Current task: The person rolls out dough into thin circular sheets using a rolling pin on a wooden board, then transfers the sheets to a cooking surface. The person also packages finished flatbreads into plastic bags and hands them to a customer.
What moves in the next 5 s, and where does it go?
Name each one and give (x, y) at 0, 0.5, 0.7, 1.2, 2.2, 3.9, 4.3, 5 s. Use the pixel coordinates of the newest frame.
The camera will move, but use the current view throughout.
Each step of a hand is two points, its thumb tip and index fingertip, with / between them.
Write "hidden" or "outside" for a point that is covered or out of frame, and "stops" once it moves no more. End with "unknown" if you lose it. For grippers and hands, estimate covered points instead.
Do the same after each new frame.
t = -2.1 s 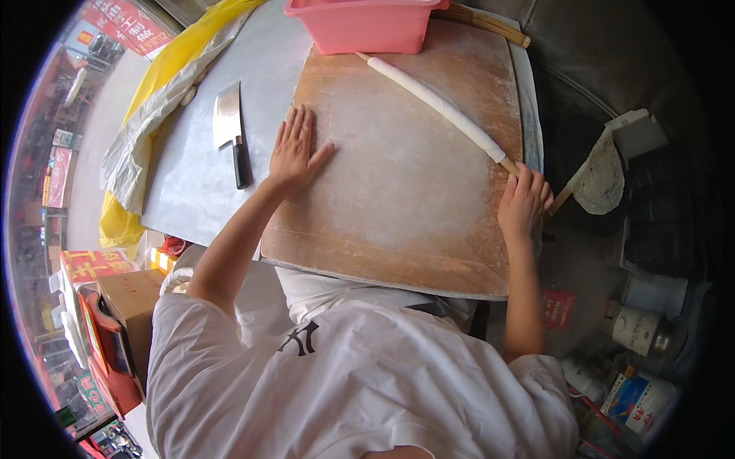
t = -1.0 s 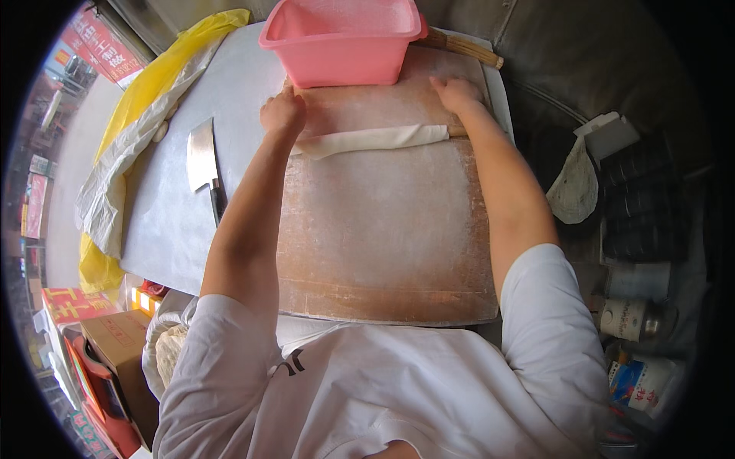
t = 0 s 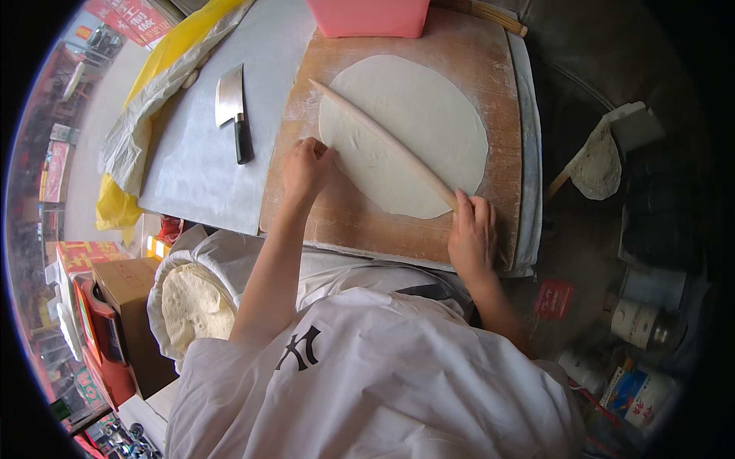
long wooden rolling pin: (396, 146) (383, 173) (435, 119) (414, 180) (429, 168) (498, 172) (474, 97) (466, 61)
raw round dough sheet: (402, 135) (416, 129) (417, 97) (402, 173) (404, 122) (420, 141) (409, 134) (420, 139)
left hand: (332, 150)/(319, 155) (385, 164)/(384, 121) (519, 146)/(525, 132) (325, 187)/(317, 152) (328, 210)/(327, 190) (403, 131)/(405, 122) (441, 184)/(443, 171) (434, 214)/(449, 206)
right hand: (458, 214)/(460, 189) (444, 246)/(447, 221) (503, 185)/(509, 166) (471, 183)/(475, 147) (496, 167)/(513, 133) (537, 255)/(548, 244) (518, 132)/(522, 124) (543, 169)/(540, 171)

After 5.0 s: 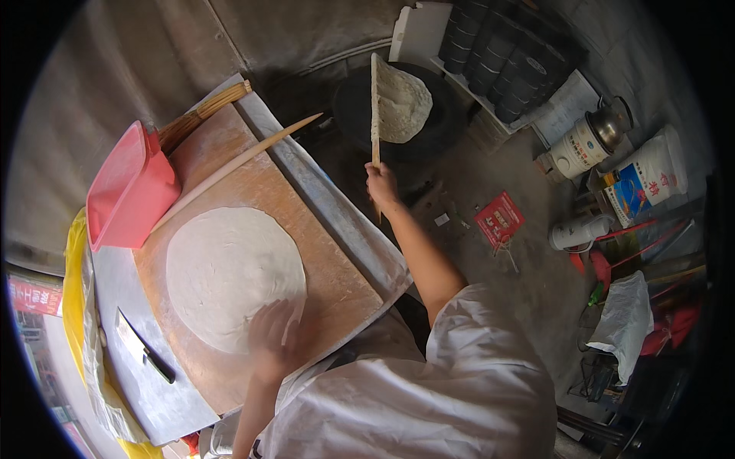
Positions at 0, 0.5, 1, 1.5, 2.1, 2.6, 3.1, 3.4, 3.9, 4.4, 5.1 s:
long wooden rolling pin: (230, 166) (230, 166) (217, 173) (223, 183) (245, 314) (250, 309) (259, 276) (266, 315) (198, 212) (277, 315) (243, 316)
raw round dough sheet: (235, 278) (239, 281) (239, 281) (239, 281) (244, 276) (248, 274) (243, 273) (258, 318) (199, 215) (231, 275) (234, 269)
flat wooden turning stick: (376, 138) (448, 147) hidden hidden (445, 153) stops
cooked flatbread: (400, 103) (419, 107) (411, 114) stops
left hand: (289, 321)/(290, 308) (302, 356)/(281, 323) (286, 369)/(269, 346) (252, 307)/(227, 277) (189, 328)/(199, 319) (245, 269)/(226, 242) (188, 329)/(178, 317) (258, 339)/(223, 317) (146, 257)/(139, 262) (240, 374)/(225, 364) (220, 313)/(209, 290)
right hand: (366, 166)/(367, 168) (438, 170)/(451, 167) (257, 146)/(253, 117) (274, 170)/(270, 157) (311, 328)/(292, 311) (326, 320)/(313, 302) (330, 251)/(318, 237) (266, 340)/(241, 309) (210, 156)/(230, 138) (345, 254)/(331, 227) (319, 326)/(300, 313)

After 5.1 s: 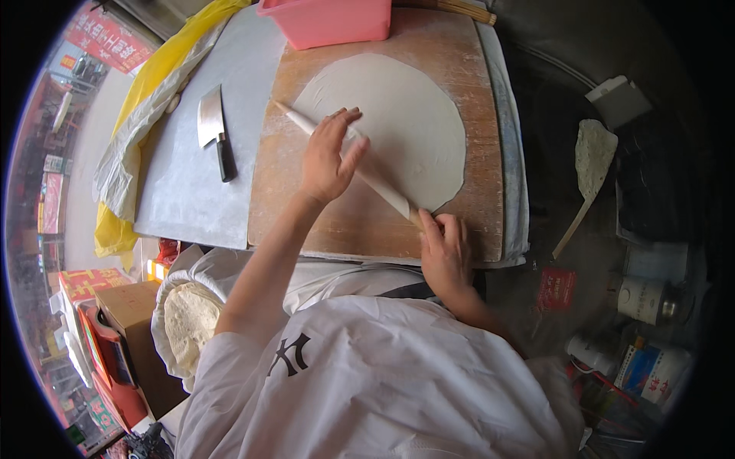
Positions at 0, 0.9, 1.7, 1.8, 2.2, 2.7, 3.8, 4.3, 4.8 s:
long wooden rolling pin: (370, 174) (359, 164) (359, 164) (359, 164) (359, 164) (363, 174) (396, 46) stops
raw round dough sheet: (385, 132) (380, 124) (380, 124) (380, 124) (380, 124) (372, 133) stops
flat wooden turning stick: (589, 201) (320, 136) (221, 286) (221, 248) outside outside stops
cooked flatbread: (594, 156) (222, 115) (208, 340) (202, 339) (200, 337) (198, 345) stops
left hand: (351, 155)/(356, 129) (170, 232)/(145, 235) (226, 389)/(216, 393) (221, 385)/(208, 387) (225, 357)/(231, 366) (370, 182)/(367, 146) (216, 195)/(218, 177) unknown
right hand: (424, 237)/(422, 212) (416, 185)/(400, 161) (320, 256)/(286, 259) (344, 215)/(306, 211) outside (434, 241)/(449, 210) unknown

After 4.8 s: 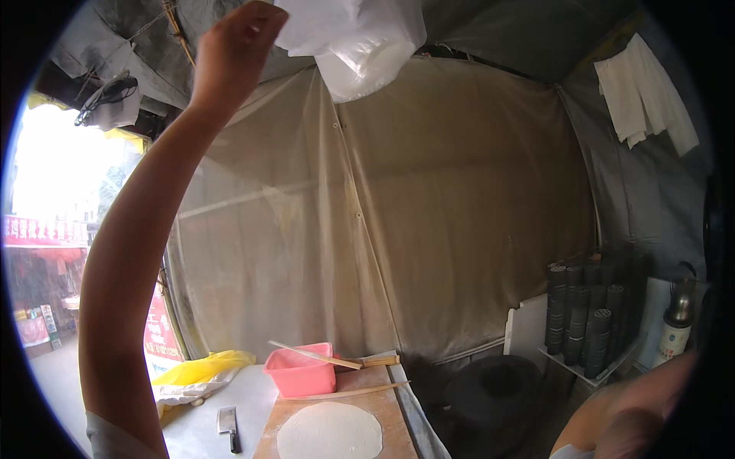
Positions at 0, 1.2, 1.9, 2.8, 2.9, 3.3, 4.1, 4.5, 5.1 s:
clear plastic bag: (327, 29) (249, 70) (286, 439) (322, 453) outside outside outside outside outside
left hand: (279, 19)/(272, 18) (221, 55)/(223, 70) outside (278, 447)/(279, 437) (289, 457)/(287, 443) outside outside outside outside
right hand: outside/(644, 409) outside/(573, 445) (307, 433)/(294, 439) (322, 432)/(322, 454) (319, 440)/outside outside outside outside outside

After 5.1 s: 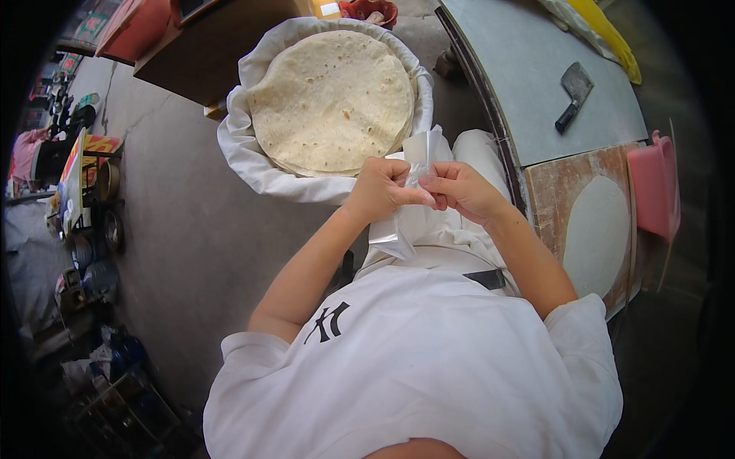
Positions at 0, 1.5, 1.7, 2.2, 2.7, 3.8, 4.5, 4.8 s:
cooked flatbread: (331, 101) (326, 96) (322, 101) (320, 102) (326, 104) (310, 103) (354, 46) (401, 73)
clear plastic bag: (404, 195) (457, 185) (428, 156) (427, 182) (431, 162) (305, 178) (281, 132) (281, 132)
left hand: (429, 198)/(391, 191) (387, 116)/(383, 112) (370, 112)/(369, 113) (391, 124)/(389, 110) (358, 100)/(357, 102) (288, 176)/(291, 167) (343, 58)/(354, 54) (392, 72)/(392, 70)
right hand: (422, 177)/(426, 189) (449, 157)/(433, 148) (419, 129)/(404, 106) (420, 172)/(399, 158) (427, 139)/(408, 119) (302, 114)/(313, 72) (386, 39)/(369, 34) (434, 79)/(410, 71)

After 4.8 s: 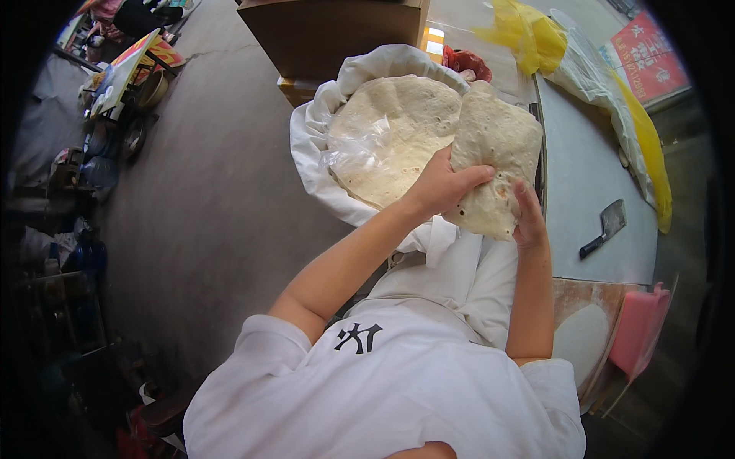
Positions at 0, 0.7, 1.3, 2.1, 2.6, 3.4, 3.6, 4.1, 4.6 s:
cooked flatbread: (494, 161) (475, 192) (486, 222) (391, 194) (374, 98) outside outside outside outside
clear plastic bag: (361, 149) (373, 125) (380, 161) (350, 157) (389, 103) outside outside outside outside
left hand: (489, 158)/(485, 152) (361, 156)/(364, 143) (418, 215)/(424, 202) (352, 183)/(346, 177) (418, 201)/(421, 191) outside (236, 26)/(236, 30) outside outside
right hand: (515, 180)/(495, 158) (489, 197)/(473, 184) (496, 230)/(482, 216) (407, 184)/(383, 184) (398, 83)/(375, 82) (390, 73)/(383, 85) (445, 98)/(441, 105) outside outside

